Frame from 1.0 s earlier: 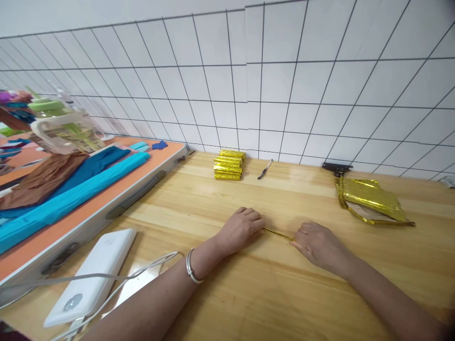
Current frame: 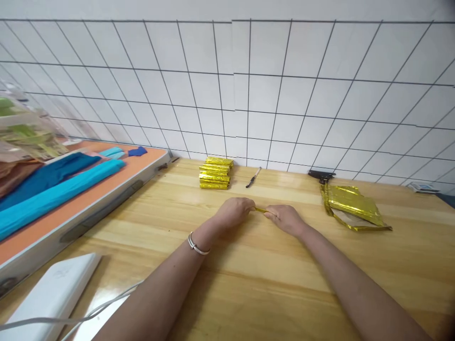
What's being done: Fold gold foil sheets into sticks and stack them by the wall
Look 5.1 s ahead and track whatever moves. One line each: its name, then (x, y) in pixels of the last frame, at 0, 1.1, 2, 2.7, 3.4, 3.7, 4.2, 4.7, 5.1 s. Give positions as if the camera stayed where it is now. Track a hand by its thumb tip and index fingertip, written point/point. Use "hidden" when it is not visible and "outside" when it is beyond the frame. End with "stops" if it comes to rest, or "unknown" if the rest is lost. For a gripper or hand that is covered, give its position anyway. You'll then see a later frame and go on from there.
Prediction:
folded gold foil stick: (260, 209) (277, 206) (276, 208) (284, 203) (269, 197) (267, 198) (267, 203) (266, 212) (266, 210)
left hand: (250, 209)/(252, 213) (275, 214)/(277, 221) (276, 213)/(278, 224) (279, 216)/(281, 227) (253, 199)/(255, 195) (251, 198)/(249, 200) (253, 204)/(251, 206) (265, 213)/(263, 215) (261, 210)/(259, 213)
right hand: (268, 214)/(270, 219) (283, 194)/(275, 200) (286, 195)/(277, 201) (299, 183)/(289, 187) (285, 200)/(282, 199) (287, 200)/(285, 203) (283, 206)/(283, 207) (271, 213)/(271, 219) (274, 212)/(275, 217)

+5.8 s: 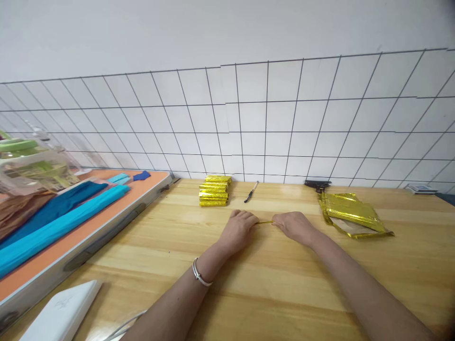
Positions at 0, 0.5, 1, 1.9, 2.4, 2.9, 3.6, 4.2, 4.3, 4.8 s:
folded gold foil stick: (265, 222) (267, 223) (265, 211) (266, 212) (263, 217) (262, 229) (264, 222) (266, 228) (266, 228) (265, 216)
left hand: (258, 226)/(259, 226) (261, 226)/(259, 229) (260, 218)/(262, 227) (252, 213)/(250, 212) (248, 219)/(246, 221) (262, 228)/(260, 230) (254, 224)/(257, 224) (263, 228)/(261, 231) (262, 228)/(261, 231) (250, 220)/(252, 222)
right hand: (275, 224)/(279, 229) (276, 221)/(284, 227) (273, 214)/(272, 218) (283, 213)/(280, 214) (281, 218)/(283, 221) (268, 227)/(269, 230) (277, 221)/(279, 226) (268, 227)/(272, 234) (268, 226)/(273, 233) (281, 214)/(279, 217)

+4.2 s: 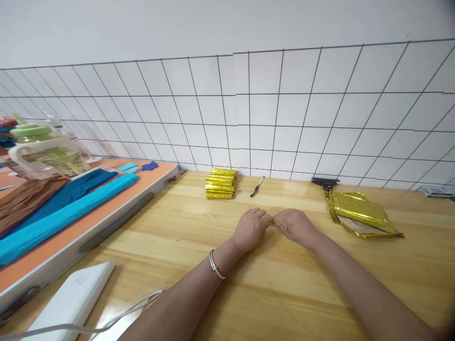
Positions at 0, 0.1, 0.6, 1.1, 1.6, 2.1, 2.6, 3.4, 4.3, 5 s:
folded gold foil stick: (272, 224) (272, 223) (272, 211) (272, 209) (285, 201) (298, 218) (293, 221) (280, 209) stops
left hand: (269, 223)/(267, 226) (268, 222)/(266, 225) (256, 214)/(258, 217) (256, 212)/(259, 214) (277, 218)/(277, 224) (300, 241)/(289, 257) (288, 228)/(303, 244) (279, 220)/(272, 217) (272, 216)/(271, 210) (275, 219)/(275, 213)
right hand: (275, 223)/(278, 230) (275, 222)/(279, 228) (288, 210)/(286, 213) (290, 208)/(287, 207) (298, 194)/(288, 194) (302, 192)/(299, 204) (303, 190)/(294, 200) (282, 203)/(284, 209) (282, 202)/(290, 191) (282, 208)/(287, 195)

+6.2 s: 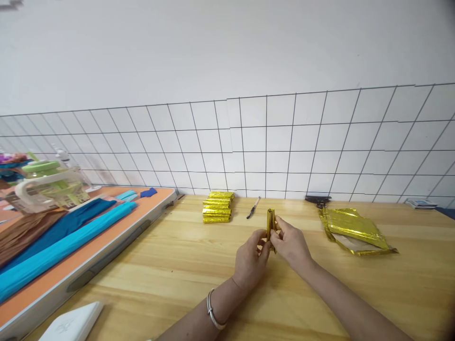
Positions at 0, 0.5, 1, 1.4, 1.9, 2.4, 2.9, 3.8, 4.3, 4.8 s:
folded gold foil stick: (271, 230) (270, 230) (270, 231) (269, 231) (269, 234) (269, 231) (264, 233) (265, 214) (269, 219) (269, 225)
right hand: (275, 232)/(270, 221) (274, 233)/(269, 222) (274, 233)/(270, 225) (272, 234)/(269, 232) (270, 236)/(268, 233) (272, 235)/(268, 235) (272, 238)/(266, 236) (283, 217)/(285, 208) (286, 215)/(285, 208) (282, 219)/(281, 213)

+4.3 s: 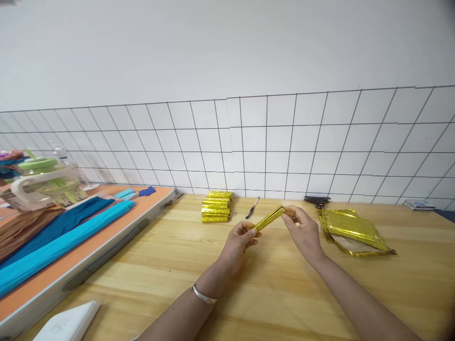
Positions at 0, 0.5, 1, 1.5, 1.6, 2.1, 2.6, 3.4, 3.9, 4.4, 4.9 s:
folded gold foil stick: (269, 219) (269, 225) (268, 225) (268, 226) (268, 226) stops
left hand: (257, 230)/(254, 227) (263, 236)/(259, 235) (265, 234)/(264, 233) (263, 233)/(264, 234) (262, 233)/(263, 234) (260, 233)/(263, 234) (260, 231)/(260, 232) (260, 232)/(261, 231) (260, 232)/(261, 231) (261, 233)/(262, 231) (264, 237)/(263, 230)
right hand: (286, 215)/(285, 208) (282, 219)/(281, 213) (279, 221)/(280, 217) (278, 222)/(280, 221) (278, 222)/(280, 222) (277, 223)/(277, 221) (276, 224)/(277, 219) (276, 225)/(275, 220) (276, 226)/(275, 220) (276, 225)/(276, 221) (278, 223)/(278, 218)

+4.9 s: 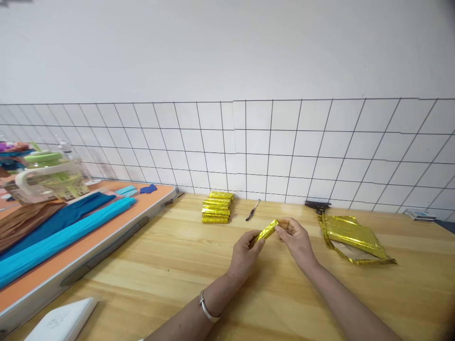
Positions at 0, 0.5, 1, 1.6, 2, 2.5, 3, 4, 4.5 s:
folded gold foil stick: (266, 232) (269, 235) (268, 236) (267, 235) (265, 240) (259, 235) (263, 239) (263, 238) (263, 242)
left hand: (264, 240)/(263, 234) (267, 244)/(271, 238) (268, 250)/(269, 243) (265, 245)/(264, 237) (258, 243)/(257, 232) (248, 243)/(247, 227) (248, 243)/(251, 235) (250, 242)/(252, 236) (250, 246)/(252, 240)
right hand: (278, 227)/(278, 222) (275, 232)/(275, 225) (266, 244)/(264, 235) (267, 241)/(267, 234) (275, 243)/(273, 231) (276, 244)/(273, 230) (276, 243)/(272, 232) (278, 242)/(276, 239) (276, 246)/(276, 241)

